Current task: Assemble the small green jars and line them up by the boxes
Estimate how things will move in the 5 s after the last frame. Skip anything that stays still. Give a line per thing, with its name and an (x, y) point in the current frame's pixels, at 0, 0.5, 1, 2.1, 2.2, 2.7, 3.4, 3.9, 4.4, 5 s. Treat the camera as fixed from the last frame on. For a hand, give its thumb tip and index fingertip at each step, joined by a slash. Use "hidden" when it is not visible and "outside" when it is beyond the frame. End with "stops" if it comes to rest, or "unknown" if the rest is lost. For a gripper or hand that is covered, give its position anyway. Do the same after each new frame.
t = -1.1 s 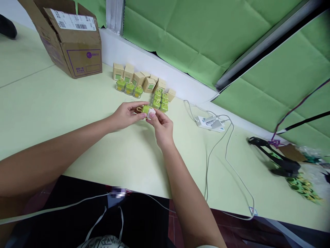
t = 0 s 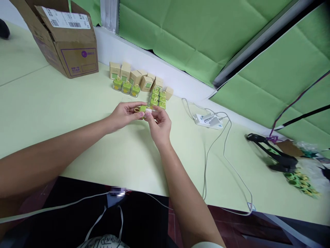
green jar lid with loop: (143, 110) (141, 108) (124, 92) (140, 109) (140, 109) (143, 113) (144, 113) (141, 116) (153, 110) (153, 107)
white plastic insert: (148, 112) (147, 111) (128, 94) (144, 113) (144, 114) (147, 117) hidden hidden hidden hidden
small clear jar base: hidden hidden (126, 104) (146, 120) (146, 120) (147, 120) (146, 120) (143, 122) (153, 115) (152, 111)
left hand: (147, 115)/(148, 104) (145, 113)/(147, 103) (130, 93)/(126, 86) (145, 114)/(141, 105) (145, 115)/(141, 106) (148, 119)/(144, 109) (151, 119)/(151, 111) (146, 121)/(143, 119) (138, 117)/(136, 113) (137, 116)/(137, 115)
right hand: (146, 111)/(151, 107) (148, 111)/(150, 110) (146, 115)/(145, 114) (140, 124)/(144, 114) (141, 123)/(145, 112) (142, 122)/(145, 110) (139, 121)/(145, 107) (136, 123)/(140, 113) (148, 114)/(154, 108) (147, 106)/(152, 98)

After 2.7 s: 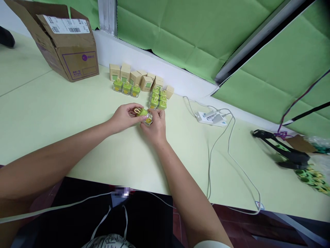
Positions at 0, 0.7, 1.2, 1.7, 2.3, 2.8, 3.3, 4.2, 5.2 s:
green jar lid with loop: (143, 113) (145, 113) (141, 116) (154, 109) (153, 107) stops
small clear jar base: (148, 120) (146, 120) (144, 122) (154, 114) (153, 111) stops
green jar lid with loop: (136, 90) (136, 90) (136, 90) (136, 90) (136, 90) (134, 92) (144, 123) (146, 114) (147, 112)
small clear jar base: (135, 94) (135, 94) (135, 94) (135, 94) (135, 94) (133, 96) (139, 126) (123, 103) (123, 103)
left hand: (148, 119)/(144, 109) (151, 119)/(151, 110) (147, 120)/(144, 119) (139, 117)/(137, 113) (138, 116)/(137, 115) (135, 111)/(135, 113) (140, 127)/(148, 112) (142, 113)/(144, 110) (141, 116)/(145, 111)
right hand: (143, 122)/(146, 110) (140, 121)/(145, 107) (137, 123)/(140, 113) (149, 113)/(155, 108) (148, 106)/(153, 97) (138, 90)/(134, 91) (140, 118)/(139, 119) (147, 113)/(150, 113) (145, 109)/(143, 111)

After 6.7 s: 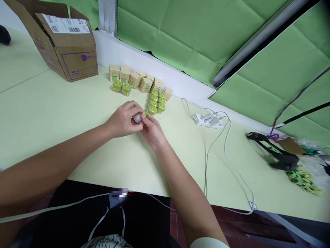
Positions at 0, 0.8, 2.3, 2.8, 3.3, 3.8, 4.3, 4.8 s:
white plastic insert: (137, 118) (141, 117) (131, 115) (129, 114) (129, 113) (128, 113) (130, 113) (133, 118)

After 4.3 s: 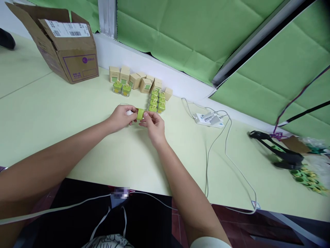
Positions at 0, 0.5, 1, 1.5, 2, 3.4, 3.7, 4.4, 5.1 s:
green jar lid with loop: (140, 114) (144, 118) (146, 122) (142, 127) (145, 126) (145, 126) (146, 127) (141, 118) (143, 115)
white plastic insert: (129, 113) (133, 118) (134, 122) (129, 115) (132, 121) hidden hidden hidden hidden
left hand: (141, 116)/(138, 117) (139, 120)/(139, 121) (138, 123)/(138, 124) (132, 118)/(134, 114) (134, 124)/(136, 119) (144, 128)/(146, 114) (143, 124)/(130, 123) (145, 125)/(149, 112) (147, 118)/(147, 110)
right hand: (142, 112)/(143, 114) (140, 115)/(140, 113) (149, 119)/(145, 120) (147, 125)/(143, 125) (143, 121)/(142, 119) (159, 113)/(155, 112) (151, 118)/(147, 118) (146, 115)/(143, 114) (146, 112)/(147, 114)

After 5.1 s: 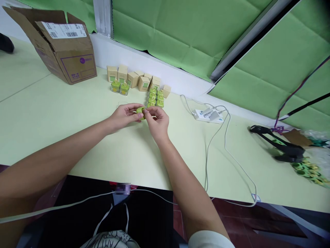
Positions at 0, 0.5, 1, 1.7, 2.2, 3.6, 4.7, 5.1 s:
left hand: (145, 115)/(145, 108) (146, 116)/(146, 108) (142, 117)/(147, 107) (141, 118)/(145, 105) (142, 121)/(146, 108) (143, 123)/(149, 110) (146, 116)/(141, 114) (142, 110)/(146, 107)
right hand: (144, 109)/(145, 112) (147, 108)/(148, 112) (143, 113)/(140, 115) (141, 114)/(135, 116) (140, 116)/(137, 117) (140, 116)/(140, 111) (142, 115)/(144, 113) (140, 112)/(147, 110)

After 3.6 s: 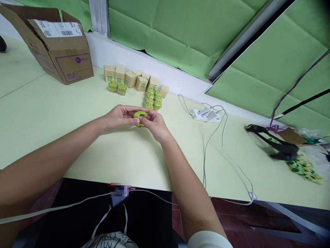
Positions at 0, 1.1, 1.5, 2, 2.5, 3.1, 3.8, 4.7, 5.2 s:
green jar lid with loop: (140, 117) (142, 115) (141, 112) (129, 98) (123, 96) (133, 105) (134, 107) stops
white plastic insert: hidden hidden hidden (124, 118) (128, 120) (144, 107) (141, 108) stops
left hand: (141, 124)/(147, 110) (143, 117)/(139, 114) (140, 111)/(144, 108) (130, 95)/(131, 96) (126, 92)/(125, 93) (135, 109)/(137, 97) (137, 111)/(138, 100) (137, 111)/(138, 103) (137, 110)/(138, 103)
right hand: (138, 117)/(138, 111) (139, 115)/(141, 113) (138, 112)/(144, 111) (141, 106)/(138, 106) (125, 122)/(126, 115) (145, 107)/(144, 100) (141, 110)/(141, 103) (137, 111)/(141, 109) (138, 111)/(139, 107)

